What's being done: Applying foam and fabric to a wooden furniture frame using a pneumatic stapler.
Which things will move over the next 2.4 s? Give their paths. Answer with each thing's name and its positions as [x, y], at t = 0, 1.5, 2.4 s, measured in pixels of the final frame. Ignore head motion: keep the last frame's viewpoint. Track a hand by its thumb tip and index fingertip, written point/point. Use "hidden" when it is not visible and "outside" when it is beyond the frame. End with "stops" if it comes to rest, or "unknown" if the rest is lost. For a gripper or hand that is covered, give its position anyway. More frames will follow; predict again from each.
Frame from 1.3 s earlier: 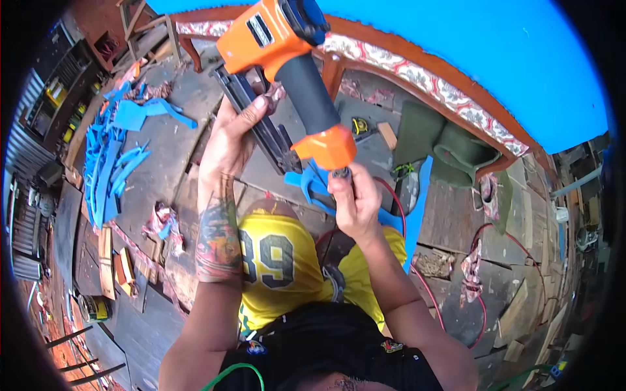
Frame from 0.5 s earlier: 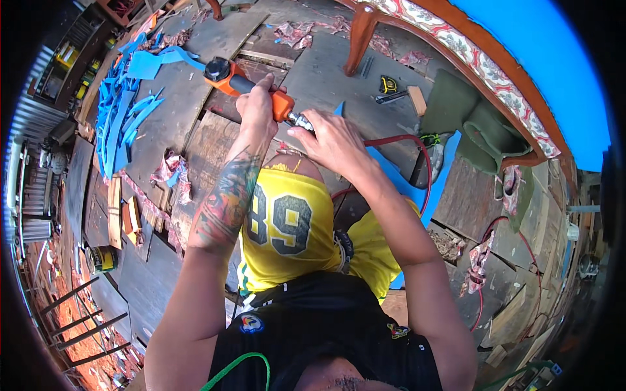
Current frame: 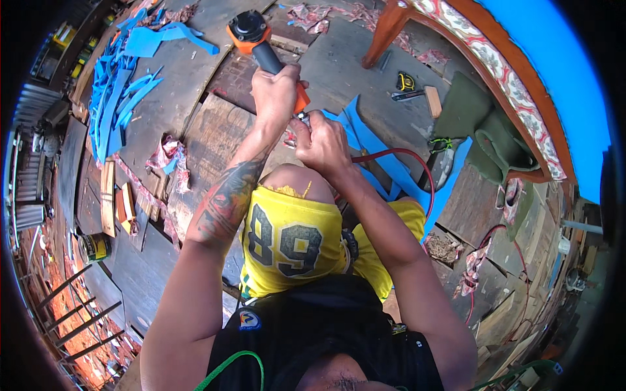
orange pneumatic stapler: [269, 64] [270, 139] [424, 95]
red air hose: [416, 158] [381, 146] [485, 210]
left hand: [293, 65]/[291, 72] [295, 185]/[300, 189] [223, 53]/[227, 61]
right hand: [293, 122]/[308, 127] [254, 148]/[262, 146] [409, 95]/[412, 83]

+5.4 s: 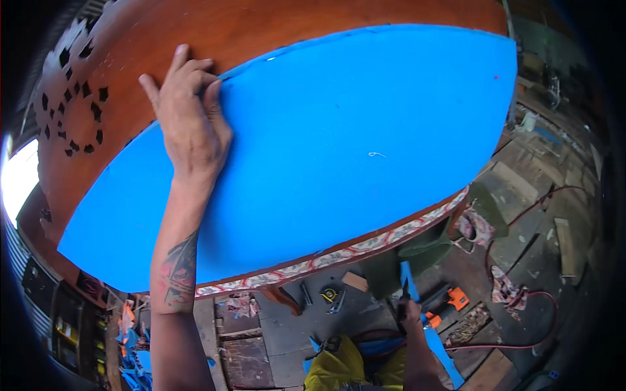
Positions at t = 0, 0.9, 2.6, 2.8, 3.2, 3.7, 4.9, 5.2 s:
green and black long-nose pliers: [405, 296] [284, 143] [365, 221] [369, 190] [319, 133] [316, 126] [392, 332] [388, 323]
right hand: [401, 300]/[402, 300] [269, 167]/[289, 194] [347, 247]/[337, 245] [350, 208]/[339, 215] [306, 154]/[325, 179] [302, 146]/[324, 176] [386, 335]/[393, 329] [378, 329]/[384, 328]

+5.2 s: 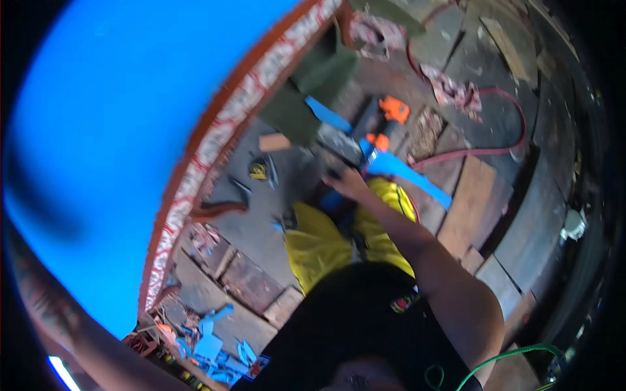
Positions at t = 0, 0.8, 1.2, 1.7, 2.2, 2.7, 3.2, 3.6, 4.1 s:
orange pneumatic stapler: [383, 123] [386, 115] [382, 119] [375, 86] [435, 104] [464, 118] [372, 41] outside outside
red air hose: [455, 154] [450, 152] [451, 153] [351, 209] [393, 327] [356, 233] [339, 367] hidden hidden
green and black long-nose pliers: [331, 168] [305, 140] stops
right hand: [324, 180]/[332, 174] [386, 112]/[404, 128] [380, 119]/[383, 120] [372, 78]/[373, 82] [436, 106]/[406, 82] [476, 118]/[464, 132] [350, 71]/[353, 71] [187, 7]/outside [225, 7]/outside

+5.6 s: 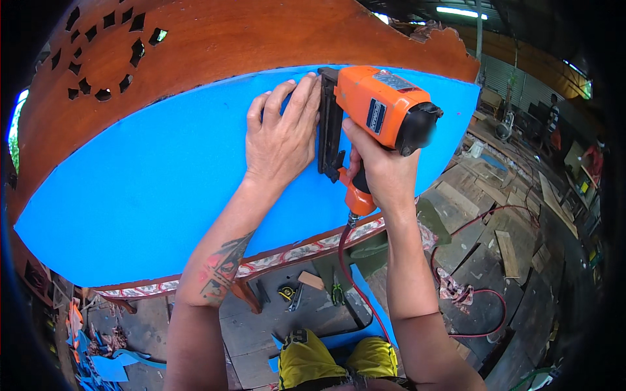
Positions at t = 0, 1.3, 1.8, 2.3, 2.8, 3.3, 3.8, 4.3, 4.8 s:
orange pneumatic stapler: [370, 122] [337, 130] [335, 137] [318, 130] [349, 215] [348, 231] [368, 252] [386, 271] [392, 276]
red air hose: [354, 283] [329, 299] [323, 303] [312, 300] [324, 321] [341, 316] [349, 319] [446, 332] [449, 329]
left hand: [309, 116]/[316, 84] [278, 127]/[282, 87] [273, 126]/[276, 91] [264, 130]/[271, 98] [266, 117]/[272, 80] [265, 70]/[259, 65] [272, 76]/[275, 69] [267, 64]/[261, 54] [273, 130]/[289, 124]
right hand: [346, 128]/[352, 115] [312, 139]/[316, 124] [305, 143]/[313, 125] [290, 136]/[297, 120] [325, 220]/[333, 215] [324, 253]/[323, 239] [344, 262]/[346, 252] [409, 268]/[383, 251] [416, 275]/[389, 260]

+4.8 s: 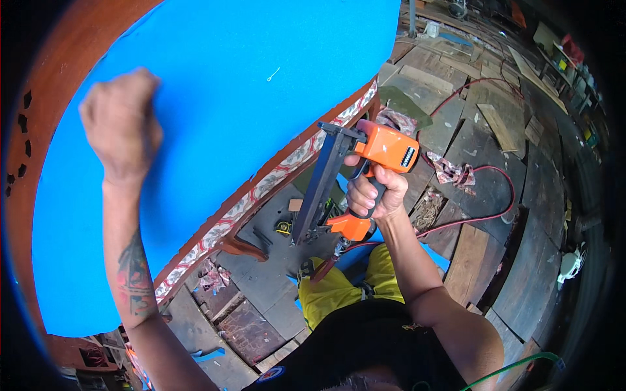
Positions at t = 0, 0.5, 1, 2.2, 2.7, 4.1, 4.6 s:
orange pneumatic stapler: [357, 176] [353, 177] [277, 105] [219, 69] [332, 152] [346, 265] [355, 284]
red air hose: [450, 225] [443, 221] [321, 255] [258, 253] [333, 247] [434, 258] [441, 262]
left hand: [142, 88]/[146, 73] [218, 166]/[226, 156] [98, 62]/[81, 56] [124, 51]/[88, 64] [219, 145]/[215, 134] [332, 295]/[339, 286] [318, 303]/[348, 299]
right hand: [387, 167]/[347, 158] [380, 174]/[340, 164] [257, 143]/[255, 126] [191, 103]/[199, 92] [336, 152]/[322, 138] [350, 246]/[330, 255] [353, 264]/[349, 268]

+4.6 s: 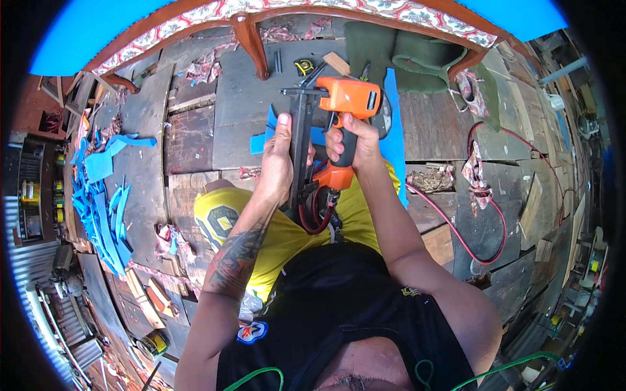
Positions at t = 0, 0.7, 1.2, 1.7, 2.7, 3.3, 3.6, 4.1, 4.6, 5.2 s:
orange pneumatic stapler: [331, 132] [325, 143] [331, 139] [356, 139] [349, 153] [362, 158] [367, 160] [369, 163] [368, 160] [363, 157]
red air hose: [432, 205] [426, 217] [427, 219] [431, 216] [429, 214] [429, 215] [433, 212] [439, 213] [435, 213] [434, 213]
left hand: [275, 111]/[308, 142] [268, 130]/[303, 162] [281, 140]/[308, 139] [340, 169]/[348, 149] [329, 122]/[322, 115] [291, 136]/[291, 139] [312, 193]/[314, 181] [338, 259]/[333, 244] [337, 257]/[330, 239] [329, 246]/[316, 212]
right hand: [348, 111]/[339, 114] [338, 123]/[330, 123] [350, 113]/[330, 112] [385, 122]/[340, 106] [374, 133]/[339, 120] [389, 143]/[345, 127] [391, 150]/[350, 129] [398, 156]/[352, 134] [390, 153]/[350, 131] [394, 147]/[351, 126]

